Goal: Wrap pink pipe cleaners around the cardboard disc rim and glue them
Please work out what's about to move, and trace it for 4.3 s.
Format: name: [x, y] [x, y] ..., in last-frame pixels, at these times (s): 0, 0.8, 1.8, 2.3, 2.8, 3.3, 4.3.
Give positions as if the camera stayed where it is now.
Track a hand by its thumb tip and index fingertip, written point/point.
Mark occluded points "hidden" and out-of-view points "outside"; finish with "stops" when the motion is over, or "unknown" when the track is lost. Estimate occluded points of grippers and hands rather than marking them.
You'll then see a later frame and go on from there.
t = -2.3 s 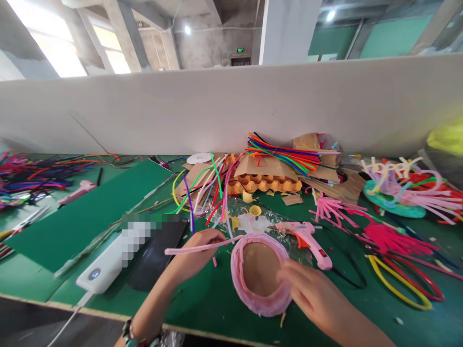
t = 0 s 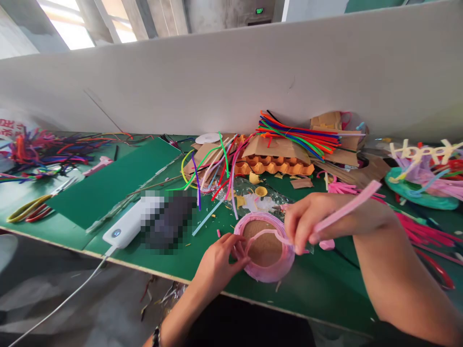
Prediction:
cardboard disc with pink wrapped rim: [263, 247] [266, 249] [262, 244] [268, 262] [268, 256] [267, 261] [267, 261]
pink pipe cleaner: [318, 227] [347, 327] [340, 263] [335, 158] [322, 178] [293, 178] [296, 189]
left hand: [245, 259]/[247, 247] [247, 260]/[236, 236] [248, 250]/[249, 232] [245, 242]/[248, 226] [244, 234]/[251, 223] [212, 201]/[214, 194] [205, 164]/[205, 156]
right hand: [310, 243]/[299, 261] outside/[337, 326] unknown

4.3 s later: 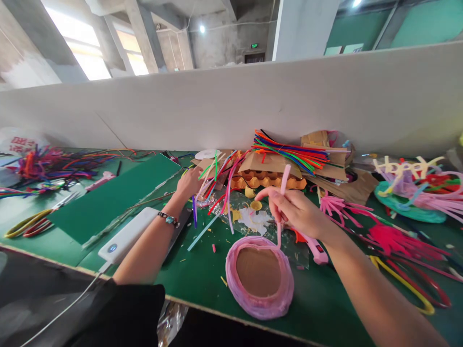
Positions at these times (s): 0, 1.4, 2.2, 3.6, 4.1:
pink pipe cleaner: [281, 202] [283, 199] [270, 212] [291, 190] [293, 191]
lavender pipe cleaner: [205, 175] [175, 116] [180, 95] [253, 115] [247, 149]
left hand: [202, 179]/[203, 171] [204, 139]/[212, 148] [225, 124]/[240, 138] [208, 135]/[193, 137] [207, 156]/[219, 151]
right hand: [268, 191]/[262, 211] [272, 190]/[258, 203] [265, 206]/[260, 227] [276, 180]/[268, 196] [275, 182]/[270, 199]

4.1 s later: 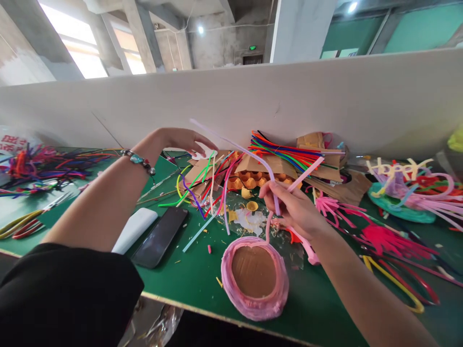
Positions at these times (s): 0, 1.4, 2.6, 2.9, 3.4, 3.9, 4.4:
pink pipe cleaner: [287, 192] [264, 199] [274, 207] [276, 211] [275, 222] stops
lavender pipe cleaner: [242, 149] [250, 189] [233, 146] [232, 140] [221, 137] [230, 165] [230, 159]
left hand: [203, 156]/[215, 152] [259, 194]/[263, 193] [258, 166]/[271, 152] [264, 169]/[271, 159] [270, 179]/[252, 194] [261, 173]/[245, 194] [271, 182]/[253, 203]
right hand: [269, 182]/[264, 200] [252, 193]/[254, 200] [264, 186]/[263, 171] [269, 184]/[269, 195] [263, 190]/[263, 200] [261, 194]/[251, 187] [263, 191]/[262, 197]

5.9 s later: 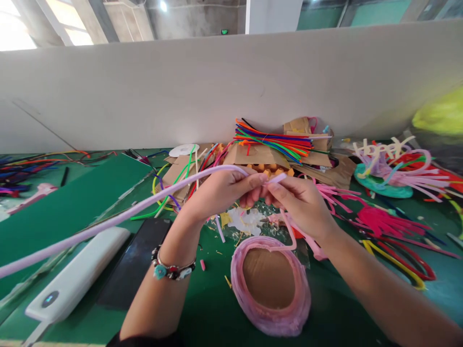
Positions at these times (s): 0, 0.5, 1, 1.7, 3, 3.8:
pink pipe cleaner: [289, 227] [293, 230] [297, 235] [293, 232] [294, 230] [294, 229]
lavender pipe cleaner: [141, 206] [191, 172] [147, 157] [152, 124] [155, 129] [154, 167]
left hand: [265, 177]/[255, 202] [270, 172]/[260, 204] [261, 168]/[254, 199] [273, 177]/[263, 207] [265, 168]/[256, 197] [273, 164]/[263, 198]
right hand: [265, 186]/[263, 202] [278, 181]/[276, 174] [265, 191]/[263, 202] [275, 174]/[283, 204] [269, 193]/[266, 202] [288, 176]/[283, 173]

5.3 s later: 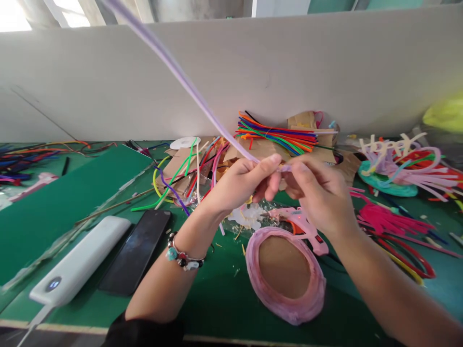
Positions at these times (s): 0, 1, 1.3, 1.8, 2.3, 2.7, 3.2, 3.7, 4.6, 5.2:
pink pipe cleaner: [301, 220] [298, 225] [303, 225] [304, 225] [304, 224] [305, 228] [306, 230] [304, 228] [305, 230] [307, 231]
lavender pipe cleaner: [192, 89] [180, 99] [190, 92] [219, 89] [222, 89] [192, 159] [157, 198] [156, 207] [204, 171] [192, 186]
left hand: [283, 154]/[275, 194] [273, 150]/[265, 187] [263, 150]/[258, 180] [268, 153]/[261, 185] [270, 154]/[260, 185] [257, 145]/[255, 176] [264, 166]/[264, 186] [264, 164]/[259, 187] [268, 164]/[260, 187] [269, 169]/[267, 175]
right hand: [292, 164]/[285, 179] [282, 171]/[287, 189] [281, 177]/[269, 166] [284, 173]/[275, 173] [284, 171]/[278, 168] [278, 177]/[271, 179] [274, 177]/[269, 177] [275, 177]/[269, 176] [276, 180]/[267, 182] [277, 177]/[269, 177]

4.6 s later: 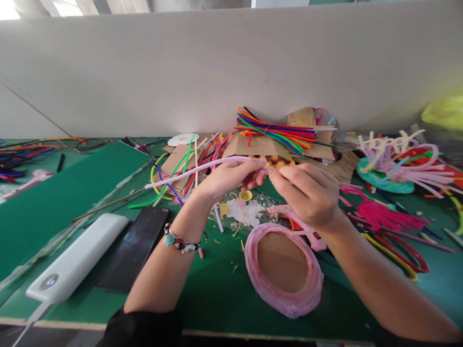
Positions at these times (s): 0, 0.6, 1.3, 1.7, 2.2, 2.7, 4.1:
lavender pipe cleaner: [203, 167] [190, 182] [182, 178] [183, 151] [257, 90] [243, 110] [200, 162]
left hand: [268, 160]/[259, 183] [268, 165]/[266, 171] [264, 168]/[263, 175] [259, 165]/[258, 176] [274, 179]/[265, 183] [271, 165]/[266, 180] [270, 168]/[263, 182]
right hand: [275, 176]/[267, 178] [276, 173]/[268, 173] [272, 173]/[275, 182] [271, 175]/[264, 174] [274, 176]/[278, 185] [276, 174]/[271, 175] [270, 177]/[270, 186]

